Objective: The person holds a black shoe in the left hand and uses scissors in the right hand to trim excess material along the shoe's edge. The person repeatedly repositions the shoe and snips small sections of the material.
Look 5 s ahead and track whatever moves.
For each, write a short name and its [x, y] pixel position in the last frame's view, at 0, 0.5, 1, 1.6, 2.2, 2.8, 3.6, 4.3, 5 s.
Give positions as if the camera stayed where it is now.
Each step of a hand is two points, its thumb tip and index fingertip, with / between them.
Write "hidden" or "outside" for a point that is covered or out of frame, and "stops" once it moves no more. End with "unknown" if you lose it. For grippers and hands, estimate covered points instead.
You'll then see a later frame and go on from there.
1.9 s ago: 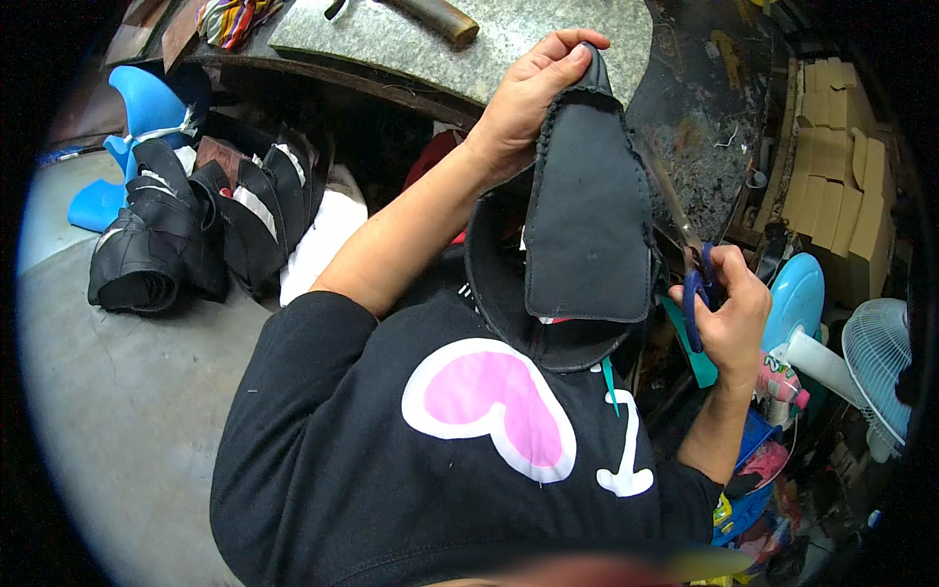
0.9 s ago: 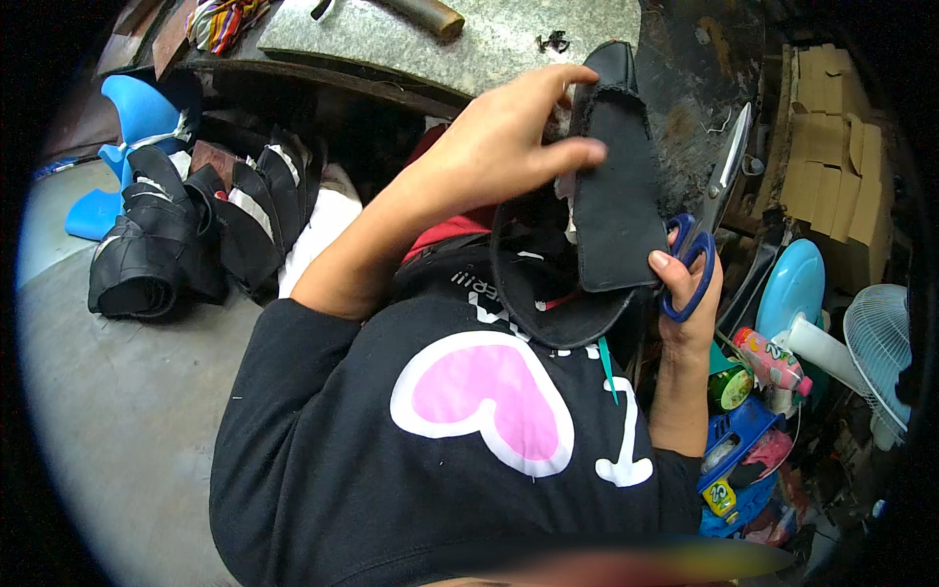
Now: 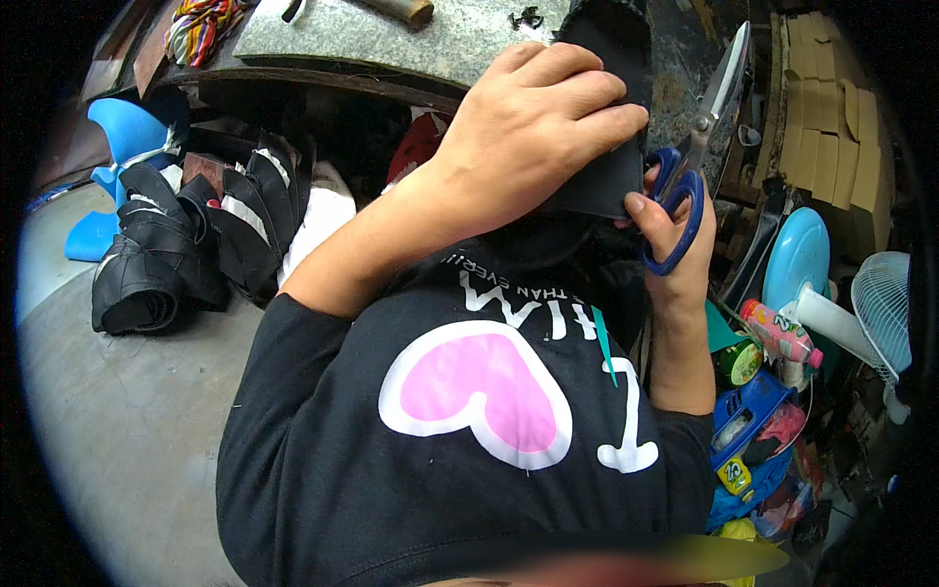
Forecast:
black shoe: [605, 154] [602, 137] [607, 43] [611, 109] [607, 95] [613, 82] [608, 67] [610, 133] [608, 138]
blue-handled scissors: [695, 151] [686, 67] [671, 51] [657, 46] [677, 59] [658, 32] [656, 56] [739, 121] [717, 65]
left hand: [585, 132]/[637, 116] [587, 111]/[620, 81] [613, 131]/[642, 95] [606, 122]/[674, 72] [615, 118]/[671, 63] [605, 105]/[669, 55] [606, 128]/[641, 95] [617, 113]/[627, 60] [582, 98]/[589, 43]
right hand: [630, 196]/[648, 171] [619, 109]/[655, 90] [622, 95]/[659, 79] [613, 100]/[641, 82] [625, 85]/[639, 81] [621, 71]/[654, 70] [609, 95]/[628, 80] [669, 143]/[695, 127] [649, 84]/[680, 73]

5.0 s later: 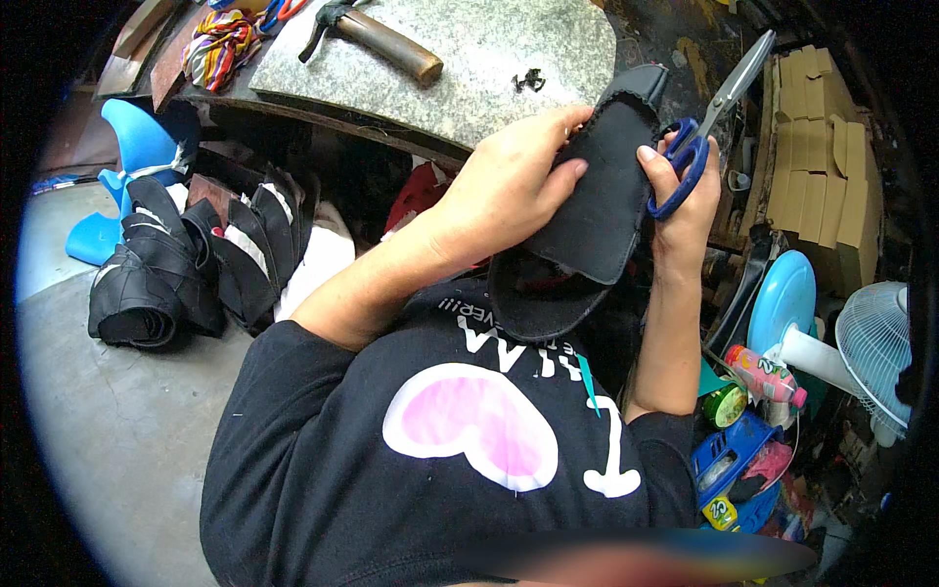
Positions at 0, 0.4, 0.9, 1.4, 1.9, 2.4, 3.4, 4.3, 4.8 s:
black shoe: [599, 203] [578, 220] [566, 233] [547, 217] [545, 217] [544, 216] [544, 218] [541, 218] [553, 221]
blue-handled scissors: [706, 128] [693, 141] [648, 239] [632, 244] [633, 241] [634, 238] [624, 239] [618, 233] [664, 237]
left hand: [576, 165]/[586, 111] [577, 153]/[578, 131] [575, 172]/[581, 143] [553, 159]/[572, 136] [551, 158]/[575, 138] [555, 156]/[568, 141] [555, 155]/[569, 141] [552, 155]/[569, 142] [571, 156]/[574, 142]
right hand: [640, 149]/[670, 136] [632, 165]/[665, 153] [682, 290]/[634, 284] [692, 274]/[620, 304] [694, 264]/[625, 303] [688, 258]/[629, 296] [675, 270]/[614, 301] [666, 256]/[614, 293] [700, 284]/[638, 283]

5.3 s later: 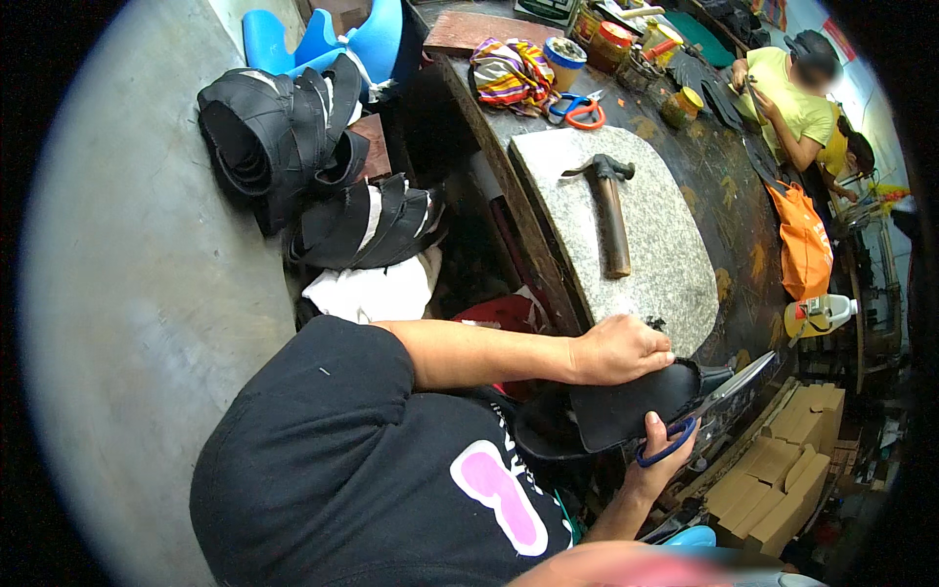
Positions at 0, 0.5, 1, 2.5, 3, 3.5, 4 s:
black shoe: [624, 408] [606, 409] [603, 422] [631, 437] [627, 441] [635, 438] [640, 439]
blue-handled scissors: [700, 408] [703, 412] [710, 408] [628, 461] [625, 467] [621, 455] [619, 452]
left hand: [667, 362]/[653, 357] [656, 374]/[673, 344] [645, 379]/[670, 366] [644, 389]/[655, 384] [644, 383]/[649, 378] [647, 379]/[650, 377] [650, 376]/[653, 376]
right hand: [652, 415]/[683, 394] [661, 411]/[676, 406] [671, 405]/[688, 405] [643, 498]/[587, 484] [644, 500]/[590, 496] [635, 495]/[578, 481] [629, 492]/[574, 474]

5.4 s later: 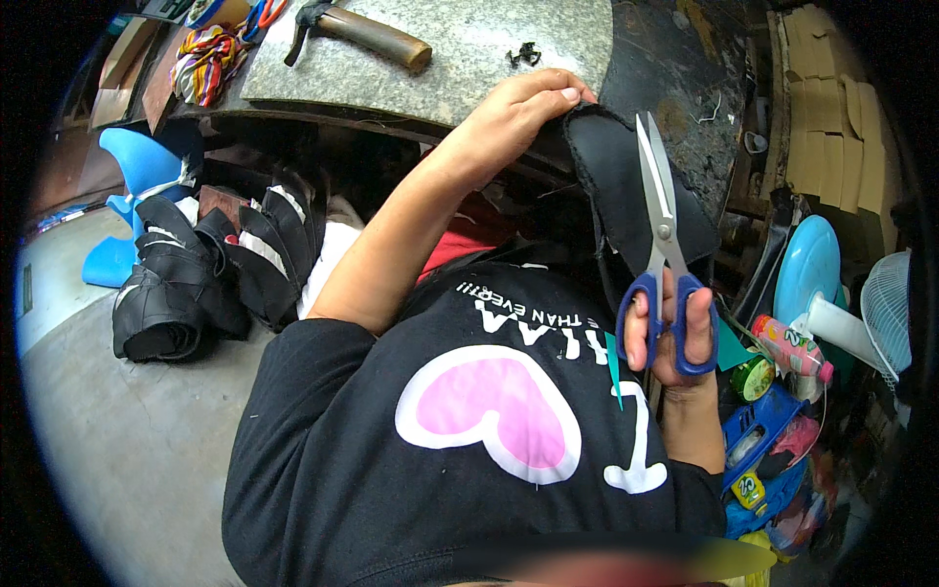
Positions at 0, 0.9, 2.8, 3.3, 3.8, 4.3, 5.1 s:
black shoe: [631, 198] [631, 202] [626, 201] [646, 202] [661, 211] [643, 213] [648, 201]
blue-handled scissors: [665, 242] [667, 244] [646, 237] [629, 237] [646, 230] [654, 243] [638, 227]
left hand: [575, 96]/[591, 107] [579, 98]/[591, 108] [581, 97]/[593, 109] [587, 99]/[597, 112] [593, 131]/[597, 121] [584, 123]/[595, 117] [579, 115]/[592, 110]
right hand: [715, 293]/[635, 304] [723, 287]/[645, 307] [699, 277]/[626, 302] [661, 290]/[607, 293] [685, 264]/[625, 287] [708, 278]/[638, 309] [699, 262]/[622, 293]

